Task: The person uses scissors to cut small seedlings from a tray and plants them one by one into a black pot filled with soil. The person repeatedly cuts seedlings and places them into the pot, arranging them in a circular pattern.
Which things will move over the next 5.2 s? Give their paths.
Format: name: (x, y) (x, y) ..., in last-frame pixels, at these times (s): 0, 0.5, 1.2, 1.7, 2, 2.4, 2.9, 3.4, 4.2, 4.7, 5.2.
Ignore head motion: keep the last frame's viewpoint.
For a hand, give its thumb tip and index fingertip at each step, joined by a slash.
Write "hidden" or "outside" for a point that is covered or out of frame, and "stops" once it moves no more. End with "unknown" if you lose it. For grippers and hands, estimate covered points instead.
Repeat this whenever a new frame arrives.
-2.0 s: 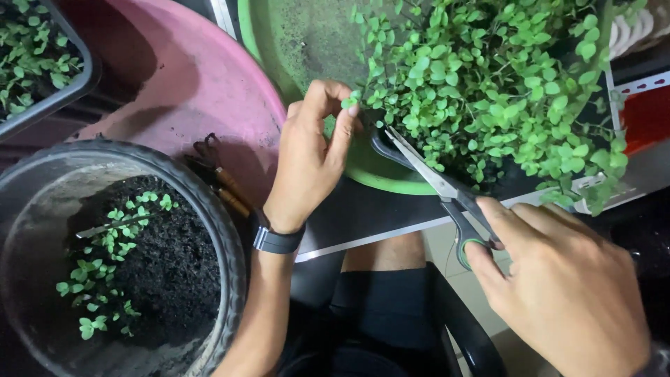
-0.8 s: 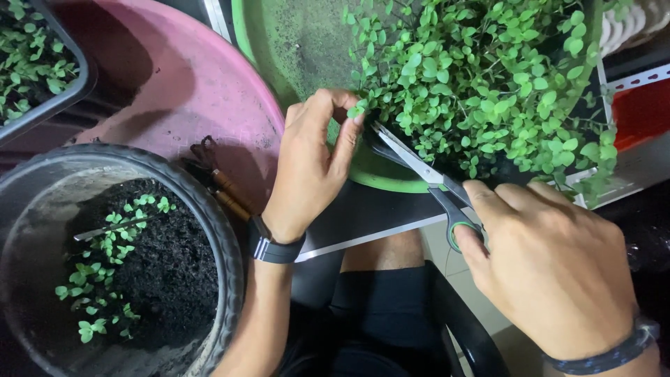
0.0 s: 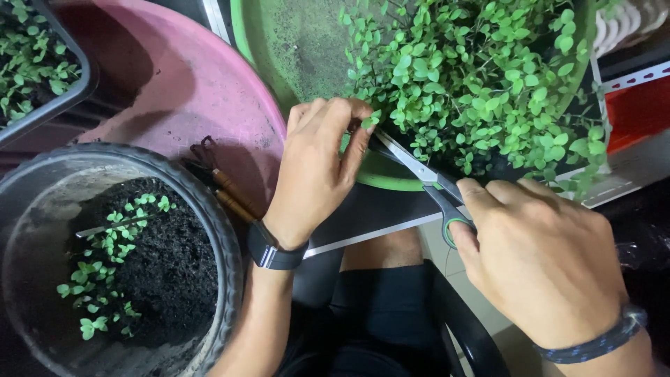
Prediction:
scissors with black and green handles: (431, 178) (427, 187) (341, 195) (338, 176) (335, 172) (333, 174) (336, 175) (371, 160) (355, 161) stops
small green seedling: (371, 120) (303, 135) outside outside (43, 373) (75, 350) (84, 340) (89, 335) (198, 292) (198, 296) (139, 330)
left hand: (366, 127)/(365, 122) (321, 139)/(312, 136) outside outside (58, 370)/outside (90, 349)/(25, 337) (101, 339)/(39, 324) (105, 336)/(48, 319) (199, 302)/(190, 274) (199, 304)/(132, 276) (148, 333)/(65, 316)
right hand: (457, 223)/(469, 187) (459, 236)/(464, 205) (348, 234)/(353, 215) (343, 217)/(345, 191) (345, 208)/(341, 185) (347, 197)/(341, 178) (337, 205)/(337, 183) (372, 192)/(383, 180) (349, 189)/(372, 178) (212, 341)/(199, 316) (151, 327)/(144, 330)

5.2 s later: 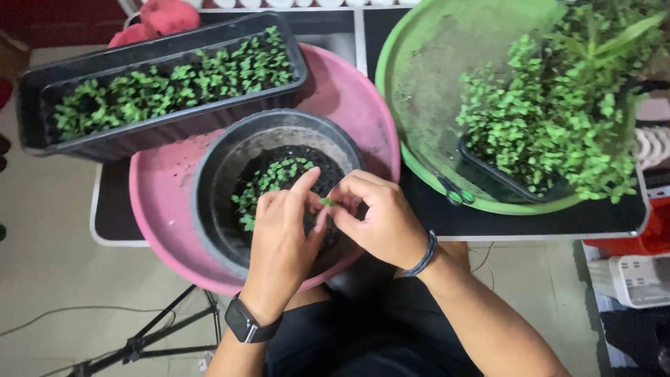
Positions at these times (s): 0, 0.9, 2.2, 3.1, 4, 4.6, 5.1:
small green seedling: (327, 202) (314, 154) hidden (296, 160) stops
thin metal planting tool: hidden (288, 159) (212, 132) (215, 131) (317, 152) (311, 158) (312, 160)
left hand: (320, 213)/(314, 168) (290, 162)/(291, 158) (190, 107)/(193, 114) (193, 108)/(196, 114) (177, 209)/(186, 186) (191, 211)/(188, 187) (189, 211)/(188, 188)
right hand: (330, 205)/(330, 202) (313, 161)/(315, 152) (311, 166)/(305, 168) (306, 164)/(291, 157) (312, 158)/(311, 157) (305, 162)/(307, 158) (305, 166)/(307, 161)

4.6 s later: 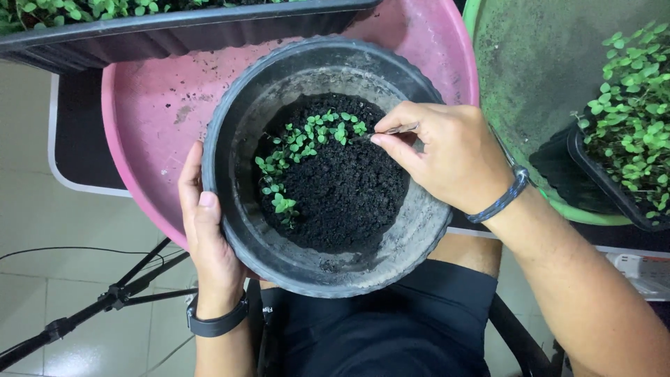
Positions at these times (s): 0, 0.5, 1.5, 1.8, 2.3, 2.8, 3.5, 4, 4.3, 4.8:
thin metal planting tool: (385, 133) (384, 135) (377, 162) (379, 157) (378, 158) (380, 157) (393, 151) (382, 151) (377, 155) (370, 160)
right hand: (375, 138)/(379, 133) (372, 142)/(377, 137) (364, 162)/(368, 162) (370, 154)/(374, 162) (365, 154)/(369, 159) (374, 151)/(379, 165) (390, 149)/(390, 159) (373, 145)/(378, 157) (366, 155)/(374, 159) (358, 160)/(366, 165)

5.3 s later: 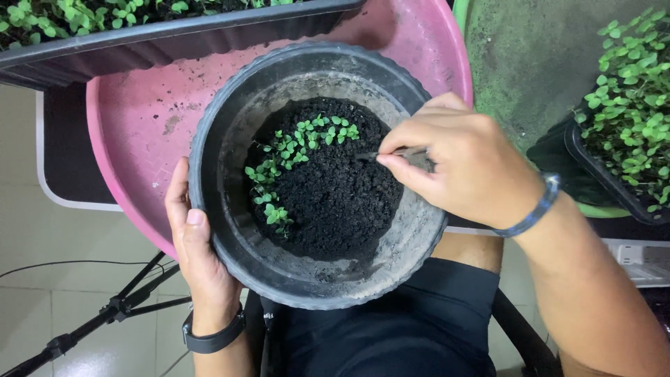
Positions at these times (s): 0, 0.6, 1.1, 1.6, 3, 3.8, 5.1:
thin metal planting tool: (392, 155) (434, 171) (397, 150) (393, 127) (363, 121) (329, 152) (338, 135)
left hand: (196, 214)/(182, 165) (196, 214)/(178, 170) (186, 221)/(165, 174) (212, 214)/(192, 177) stops
right hand: (381, 158)/(385, 160) (422, 166)/(425, 166) (409, 144)/(409, 145) (383, 128)/(392, 122) (354, 123)/(363, 123) (319, 158)/(325, 154) (333, 131)/(341, 134)

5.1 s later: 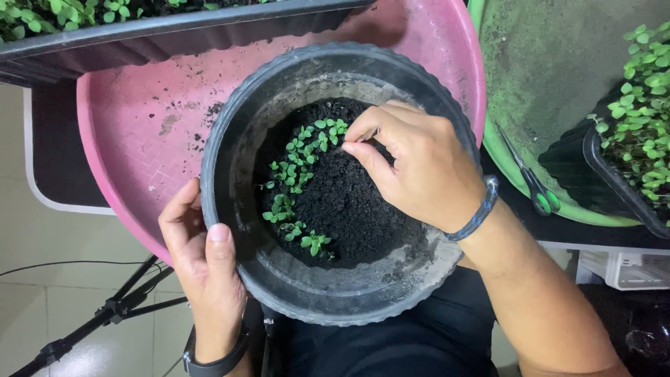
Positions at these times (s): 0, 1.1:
right hand: (346, 142)/(354, 145) (337, 154)/(339, 153)

